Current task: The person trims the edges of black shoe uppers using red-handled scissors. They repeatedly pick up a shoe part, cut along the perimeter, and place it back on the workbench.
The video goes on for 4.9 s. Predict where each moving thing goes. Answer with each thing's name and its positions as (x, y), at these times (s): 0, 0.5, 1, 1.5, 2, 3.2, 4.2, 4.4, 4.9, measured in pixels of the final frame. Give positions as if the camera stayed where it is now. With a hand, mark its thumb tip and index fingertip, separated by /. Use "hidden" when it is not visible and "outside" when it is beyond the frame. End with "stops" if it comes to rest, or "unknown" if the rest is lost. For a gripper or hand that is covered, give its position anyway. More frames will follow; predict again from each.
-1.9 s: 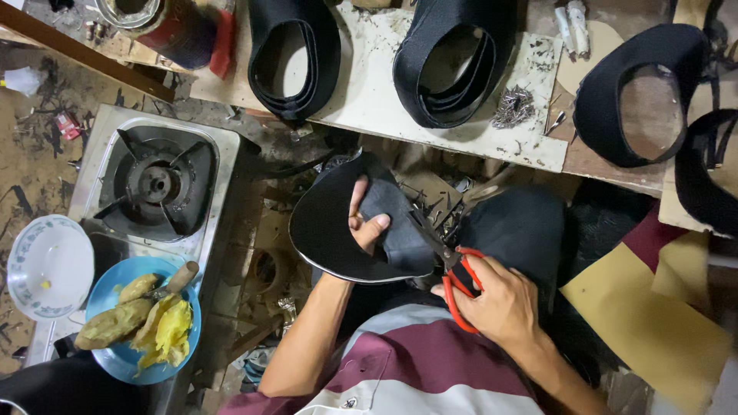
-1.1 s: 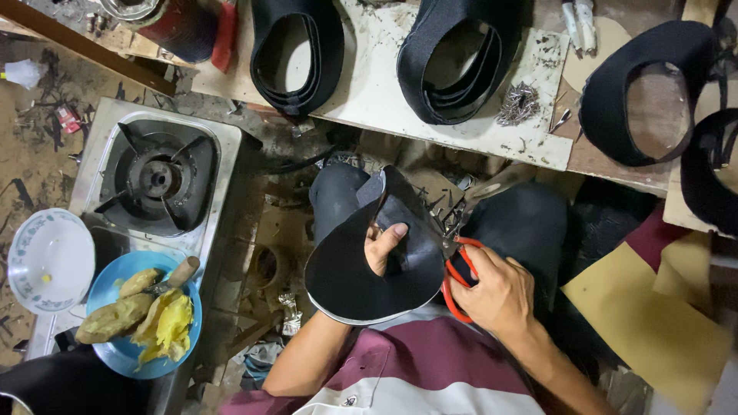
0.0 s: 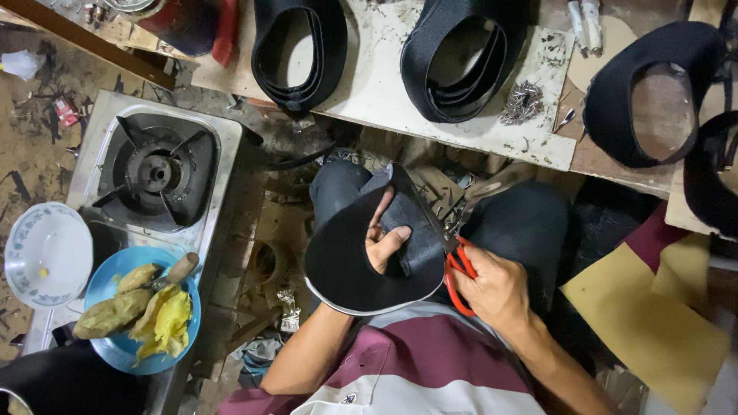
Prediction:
red-handled scissors: (451, 246) (475, 230) (442, 255) (499, 225) (470, 223) (475, 267) (483, 261) stops
black shoe upper: (371, 247) (367, 255) (393, 333) (347, 243) (389, 264) (379, 255) (387, 258) (386, 257) (394, 260)
left hand: (402, 234)/(389, 193) (410, 242)/(404, 209) (399, 286)/(407, 279) (396, 214)/(397, 201) (422, 232)/(423, 210) (405, 229)/(386, 184) (416, 234)/(391, 189) (414, 236)/(393, 190) (421, 238)/(396, 197)
right hand: (449, 269)/(460, 255) (453, 259)/(457, 246) (448, 275)/(454, 265) (473, 249)/(483, 234) (447, 254)/(457, 235) (468, 297)/(494, 268) (477, 293)/(502, 260) stops

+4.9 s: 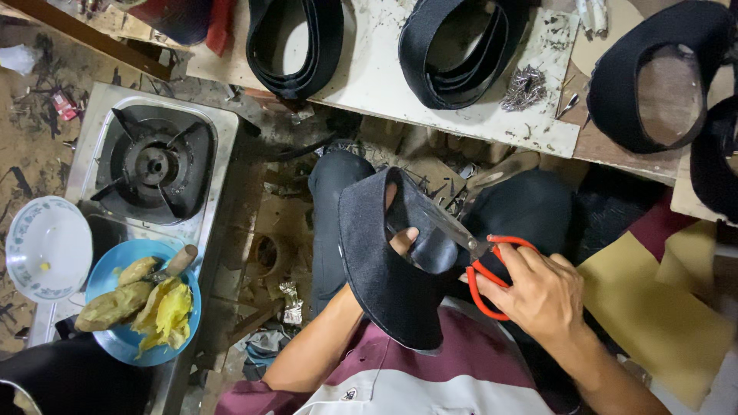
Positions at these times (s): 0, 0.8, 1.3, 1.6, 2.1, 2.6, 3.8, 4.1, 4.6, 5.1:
red-handled scissors: (480, 250) (476, 248) (476, 252) (481, 259) (480, 259) (478, 255) (466, 245) (463, 242) (461, 243) (481, 239)
black shoe upper: (390, 254) (389, 264) (389, 266) (386, 244) (380, 246) (383, 247) (376, 229) (374, 229) (375, 245) (367, 237)
left hand: (417, 230)/(392, 189) (418, 232)/(422, 209) (409, 216)/(413, 216) (400, 218)/(390, 195) (400, 220)/(398, 196) (397, 218)/(394, 194) (387, 206)/(382, 182) (386, 204)/(381, 180) (394, 218)/(394, 192) (402, 199)/(386, 159)
right hand: (470, 283)/(498, 250) (473, 279)/(495, 245) (465, 284)/(493, 263) (472, 290)/(498, 262) (478, 290)/(490, 278) (471, 286)/(496, 260) (459, 274)/(486, 243) (457, 272)/(483, 240) (460, 274)/(479, 247) (469, 273)/(499, 233)

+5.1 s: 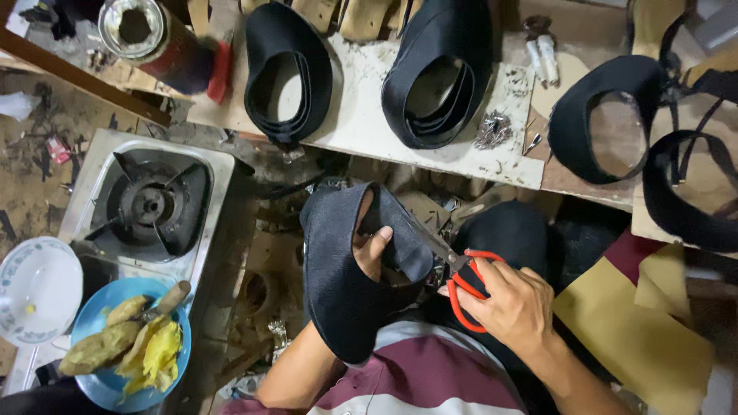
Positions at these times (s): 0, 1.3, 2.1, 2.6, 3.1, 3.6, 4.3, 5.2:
red-handled scissors: (458, 263) (477, 230) (465, 223) (475, 212) (500, 229) (487, 216) (529, 185) (485, 217)
black shoe upper: (357, 265) (381, 238) (373, 242) (386, 231) (358, 214) (397, 216) (420, 160) (234, 49)
left hand: (387, 230)/(373, 196) (420, 201)/(420, 164) (408, 205)/(406, 176) (427, 197)/(417, 160) (406, 200)/(398, 161) (408, 219)/(391, 165) (349, 220)/(348, 202) (223, 112)/(205, 76)
right hand: (449, 294)/(473, 257) (475, 268)/(499, 239) (463, 252)/(484, 229) (466, 247)/(491, 217) (470, 249)/(487, 234) (454, 256)/(453, 223) (502, 214)/(490, 200) (458, 240)/(457, 227)

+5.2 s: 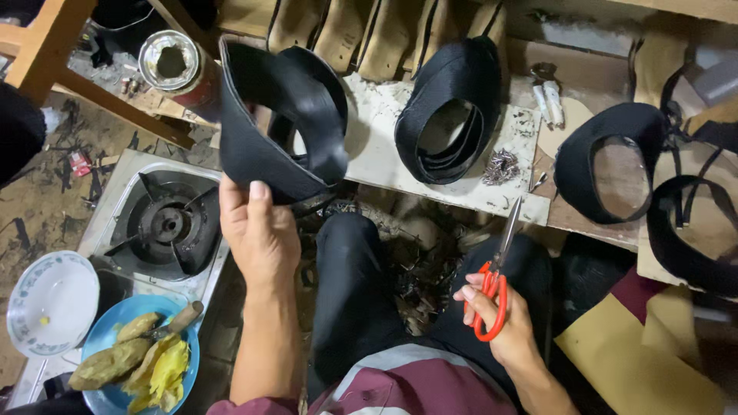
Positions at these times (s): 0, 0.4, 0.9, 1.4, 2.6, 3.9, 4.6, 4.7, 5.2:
red-handled scissors: (496, 271) (487, 268) (474, 247) (500, 241) (439, 320) (443, 308) (436, 307) (434, 307) (442, 309)
black shoe upper: (280, 129) (281, 185) (371, 244) (404, 242) (397, 339) (393, 319) stops
stack of nested black shoe uppers: (309, 86) (309, 86) (309, 86) (309, 86) (309, 86) (322, 118) (344, 117) (342, 118) (312, 121)
left hand: (266, 182)/(253, 150) (237, 207)/(251, 175) (298, 321)/(323, 326) (345, 316)/(376, 289) (368, 233)/(356, 209) (290, 148)/(298, 156) (349, 180)/(329, 143) (346, 180)/(326, 143) (282, 160)/(273, 144)
right hand: (469, 292)/(468, 278) (451, 290)/(460, 267) (446, 281)/(438, 253) (450, 264)/(472, 253) (429, 354)/(434, 325) (426, 337)/(431, 314) stops

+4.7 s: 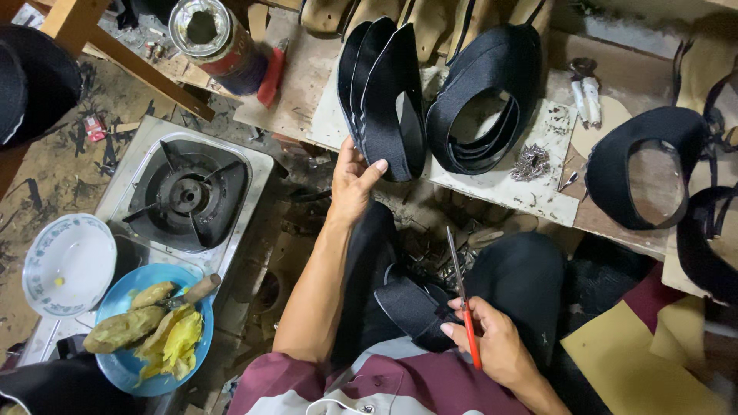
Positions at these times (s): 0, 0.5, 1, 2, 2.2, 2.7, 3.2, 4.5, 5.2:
red-handled scissors: (464, 302) (472, 305) (524, 315) (583, 391) outside outside outside outside (563, 317)
black shoe upper: (414, 310) (417, 307) (439, 273) (485, 289) (601, 338) outside outside (716, 220) (715, 216)
stack of nested black shoe uppers: (382, 99) (347, 101) (349, 106) stops
black shoe upper: (643, 167) (643, 167) (643, 167) (643, 167) (643, 167) (643, 167) (639, 162) (659, 158) (659, 158)
left hand: (386, 164)/(368, 124) (320, 137)/(310, 120) (378, 228)/(397, 225) (478, 312)/(466, 249) (484, 312)/(490, 272) (627, 313)/(667, 288) (659, 234)/(705, 225) (530, 283)/(544, 266) (519, 220)/(529, 196)
right hand: (448, 329)/(452, 308) (453, 330)/(458, 308) (486, 327)/(500, 305) (548, 378)/(570, 367) outside outside outside outside (548, 321)/(563, 313)

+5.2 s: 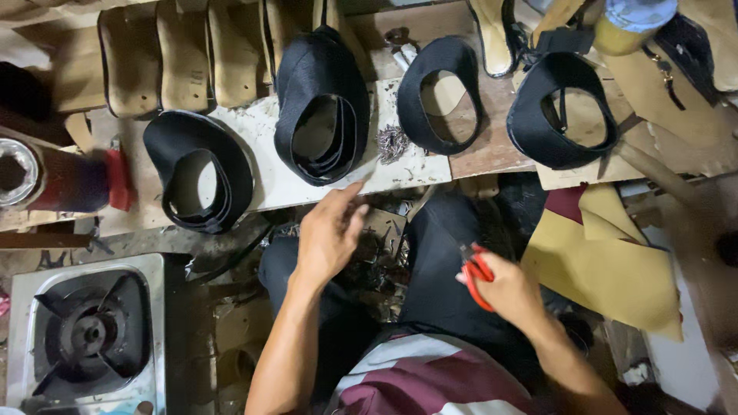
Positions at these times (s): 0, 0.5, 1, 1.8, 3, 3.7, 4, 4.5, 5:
red-handled scissors: (472, 265) (441, 281) (438, 279) (417, 264) (419, 271) (428, 267) (415, 262) (391, 229) (397, 264)
black shoe upper: (439, 95) (438, 98) (450, 218) outside outside hidden hidden hidden hidden
black shoe upper: (322, 107) (322, 107) (322, 107) (322, 107) (322, 107) (310, 168) (303, 300) (359, 289) (338, 285)
left hand: (363, 209)/(360, 183) (455, 166)/(457, 139) (391, 215)/(394, 206) outside (144, 299)/(126, 279) (291, 206)/(289, 207) (324, 246)/(321, 230) (346, 277)/(336, 240) (336, 259)/(317, 228)
right hand: (460, 276)/(472, 261) (444, 294)/(450, 274) (444, 290)/(449, 271) (401, 269)/(402, 254) (421, 284)/(427, 266) (434, 280)/(438, 258) (405, 279)/(408, 265) (377, 266)/(380, 245) (395, 296)/(403, 256)

